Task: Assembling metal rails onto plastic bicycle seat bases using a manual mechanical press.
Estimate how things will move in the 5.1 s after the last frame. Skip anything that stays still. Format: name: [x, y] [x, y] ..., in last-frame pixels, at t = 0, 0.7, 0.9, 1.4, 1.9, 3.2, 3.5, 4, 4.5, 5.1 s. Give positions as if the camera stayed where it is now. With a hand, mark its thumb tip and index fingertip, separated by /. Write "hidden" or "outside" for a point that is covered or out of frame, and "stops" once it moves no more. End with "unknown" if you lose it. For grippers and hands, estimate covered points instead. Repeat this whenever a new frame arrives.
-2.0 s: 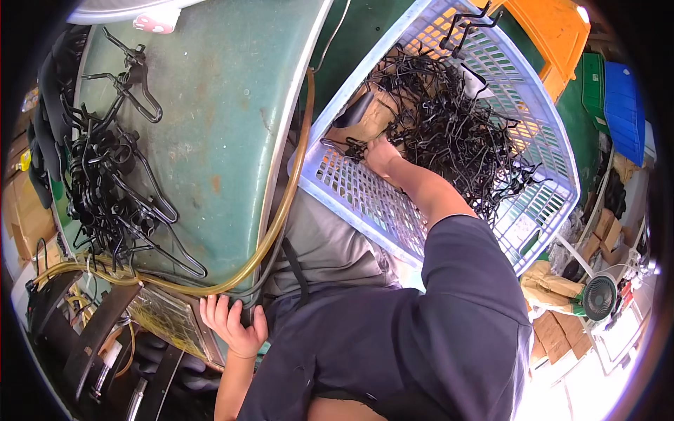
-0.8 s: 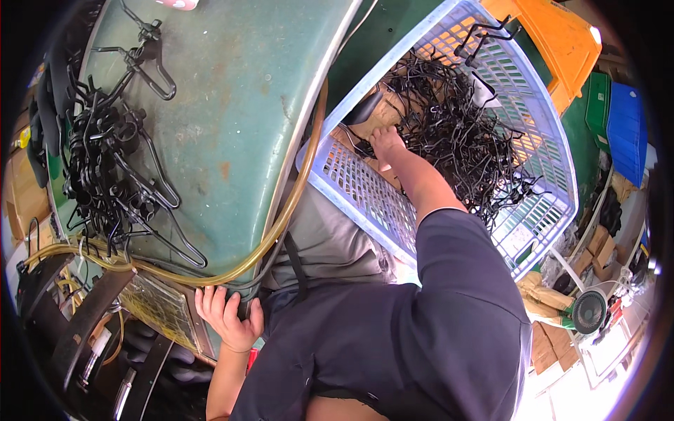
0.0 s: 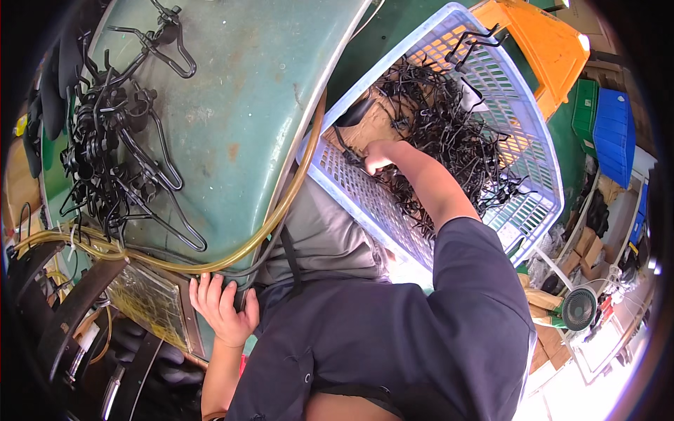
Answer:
bunch of black metal seat rails: [360, 160] [244, 130] [92, 122] [98, 166] hidden hidden hidden hidden hidden hidden
left hand: [246, 289]/[230, 283] [252, 278]/[235, 272] [254, 278]/[235, 271] [251, 280]/[228, 271] [245, 286]/[222, 277] [241, 298]/[217, 288] stops
right hand: [372, 174]/[375, 171] [273, 209]/[291, 154] [114, 158]/[132, 86] [318, 106]/[313, 79] [362, 168]/[362, 153] [397, 106]/[407, 71] [385, 100]/[403, 71] [386, 101]/[397, 80] [388, 106]/[413, 79] [393, 108]/[400, 87]

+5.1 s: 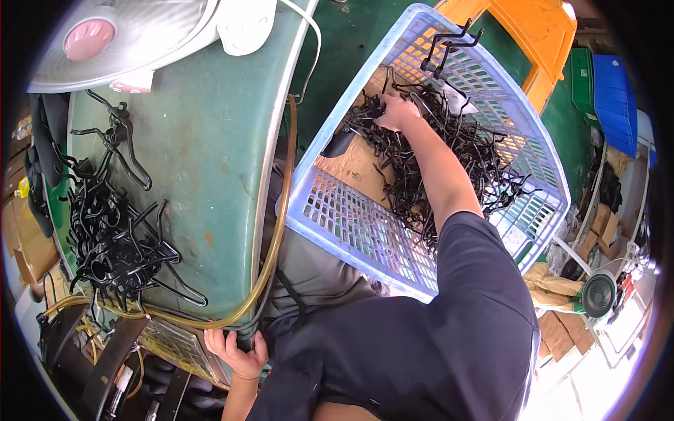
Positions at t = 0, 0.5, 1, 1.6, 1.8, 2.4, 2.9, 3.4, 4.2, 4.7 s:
bunch of black metal seat rails: [372, 109] [371, 116] [372, 114] [371, 152] [401, 177] [68, 326] [81, 278] [133, 183] [130, 196] [118, 309]
crumpled scrap of yellowish tape: hidden hidden hidden hidden hidden hidden hidden [113, 174] [56, 285] [329, 209]
left hand: [253, 334]/[229, 330] [253, 335]/[229, 331] [255, 333]/[232, 328] [254, 328]/[232, 324] [254, 324]/[232, 321] [238, 348]/[213, 353] [149, 323]/[118, 326] [120, 302]/[82, 304] [49, 328]/[49, 326] [246, 354]/[212, 347]
right hand: [378, 125]/[383, 100] [366, 122]/[380, 94] [381, 126]/[381, 97] [381, 167]/[378, 147] [399, 183]/[396, 154] [73, 325]/[39, 293] [60, 265]/[47, 250] [141, 158]/[113, 146] [136, 172]/[113, 152] [350, 248]/[341, 193]

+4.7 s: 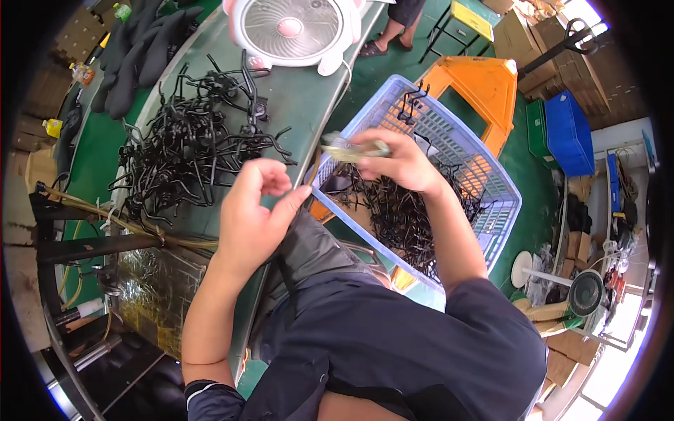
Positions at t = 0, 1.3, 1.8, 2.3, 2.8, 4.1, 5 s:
left hand: [300, 189]/[281, 175] [214, 399]/[202, 402] [239, 402]/[232, 409] [266, 416]/outside [324, 327]/[326, 328] [216, 420]/outside outside
right hand: [361, 164]/[358, 138] [282, 51]/[280, 32] [240, 217]/[223, 216] [226, 279]/[212, 282] [250, 298]/[233, 296] [236, 186]/[219, 172] [241, 122]/[241, 109]

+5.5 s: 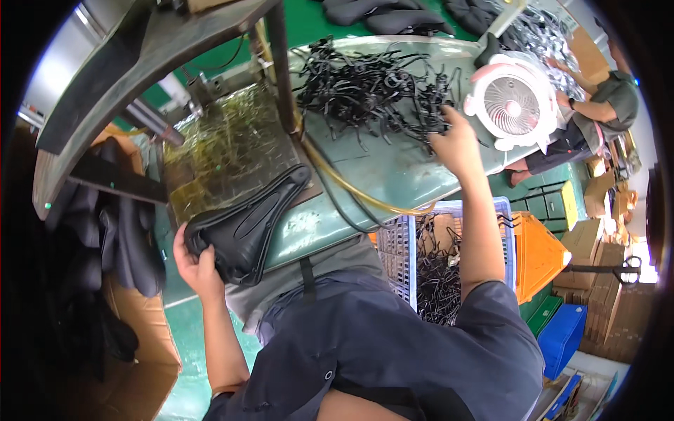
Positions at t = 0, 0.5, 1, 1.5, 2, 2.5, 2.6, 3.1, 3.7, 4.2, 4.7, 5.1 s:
black bicycle seat: [242, 226] [249, 227] [247, 230] [263, 230] [268, 235] [266, 235] [266, 234] [262, 232] [221, 177] [211, 153] [219, 171] [374, 170]
black metal seat rail with clamp: [430, 128] [402, 163] [411, 172] [404, 190] [294, 241] [283, 249] [279, 250] [272, 241] [221, 166] [212, 140] [218, 157] [346, 145]
left hand: [208, 249]/[183, 224] [209, 228]/[201, 203] [202, 235]/[195, 211] [216, 227]/[208, 207] [210, 219]/[217, 209] [207, 221]/[215, 210] [207, 222]/[215, 212] [208, 221]/[217, 213] [226, 203]/[218, 210] [208, 172]/[201, 181] [202, 191]/[187, 173] [228, 234]/[235, 208]
right hand: [434, 135]/[444, 108] [413, 191]/[413, 163] [394, 179]/[407, 145] [382, 205]/[388, 168] [285, 255]/[269, 221] [277, 263]/[256, 232] [274, 264]/[251, 234] [271, 260]/[250, 234] [239, 198]/[242, 153] [222, 164]/[232, 133] [238, 173]/[244, 139] [327, 186]/[336, 156]

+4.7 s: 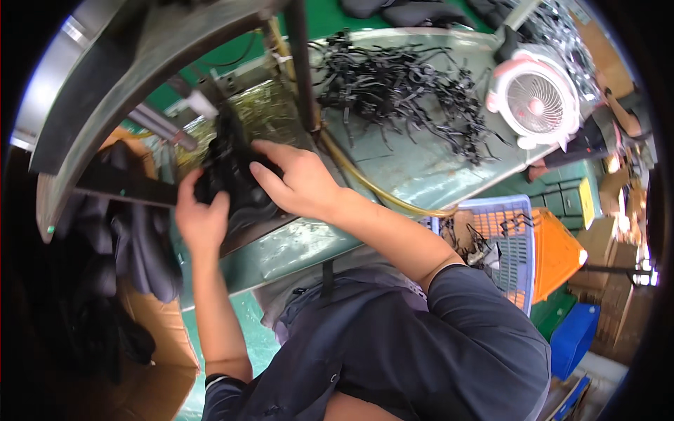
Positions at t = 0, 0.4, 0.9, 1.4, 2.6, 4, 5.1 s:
black bicycle seat: [234, 174] [398, 170] [426, 11] [426, 11] hidden hidden hidden
black metal seat rail with clamp: [232, 158] [369, 144] hidden hidden hidden hidden hidden
black bicycle seat: hidden hidden [133, 242] [147, 243] [251, 248] [265, 241] [269, 236]
black metal seat rail with clamp: hidden hidden [338, 74] [338, 111] [376, 202] [291, 249] [283, 230]
left hand: [216, 194]/[199, 176] [247, 245]/[253, 216] [183, 257]/[174, 246] [173, 269]/[140, 262] [227, 243]/[210, 227] [212, 233]/[221, 221] [245, 242]/[233, 224]
right hand: [254, 176]/[259, 138] [350, 187]/[358, 155] [342, 75]/[328, 58] [355, 124]/[349, 112] [362, 223]/[358, 177] [291, 264]/[258, 244] [284, 247]/[252, 238]

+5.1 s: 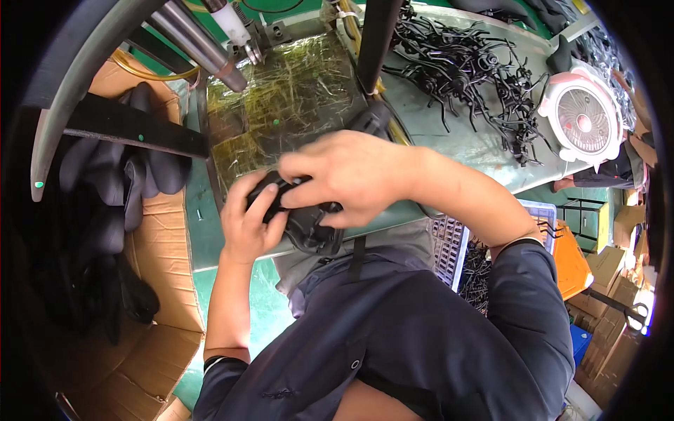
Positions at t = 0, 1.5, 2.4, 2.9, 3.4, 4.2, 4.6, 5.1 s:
black bicycle seat: [316, 200] [351, 211] hidden hidden hidden hidden hidden hidden
black metal seat rail with clamp: [326, 195] [342, 146] hidden hidden hidden hidden hidden hidden
black bicycle seat: hidden hidden hidden hidden [138, 183] [129, 188] [243, 211] [303, 211]
black metal seat rail with clamp: hidden hidden hidden hidden [448, 153] [476, 149] [462, 144] [366, 217]
left hand: [279, 202]/[271, 180] [289, 192]/[297, 166] [207, 220]/[206, 212] [166, 213]/[158, 210] [149, 180]/[149, 187] [139, 175]/[117, 166] [296, 199]/[288, 164] [278, 189]/[260, 170]
right hand: [326, 213]/[293, 199] [379, 163]/[376, 119] [372, 9]/[371, 0] [481, 3]/outside [485, 174]/[483, 156] [447, 159]/[468, 122] [431, 160]/[450, 111] [355, 230]/[338, 184]

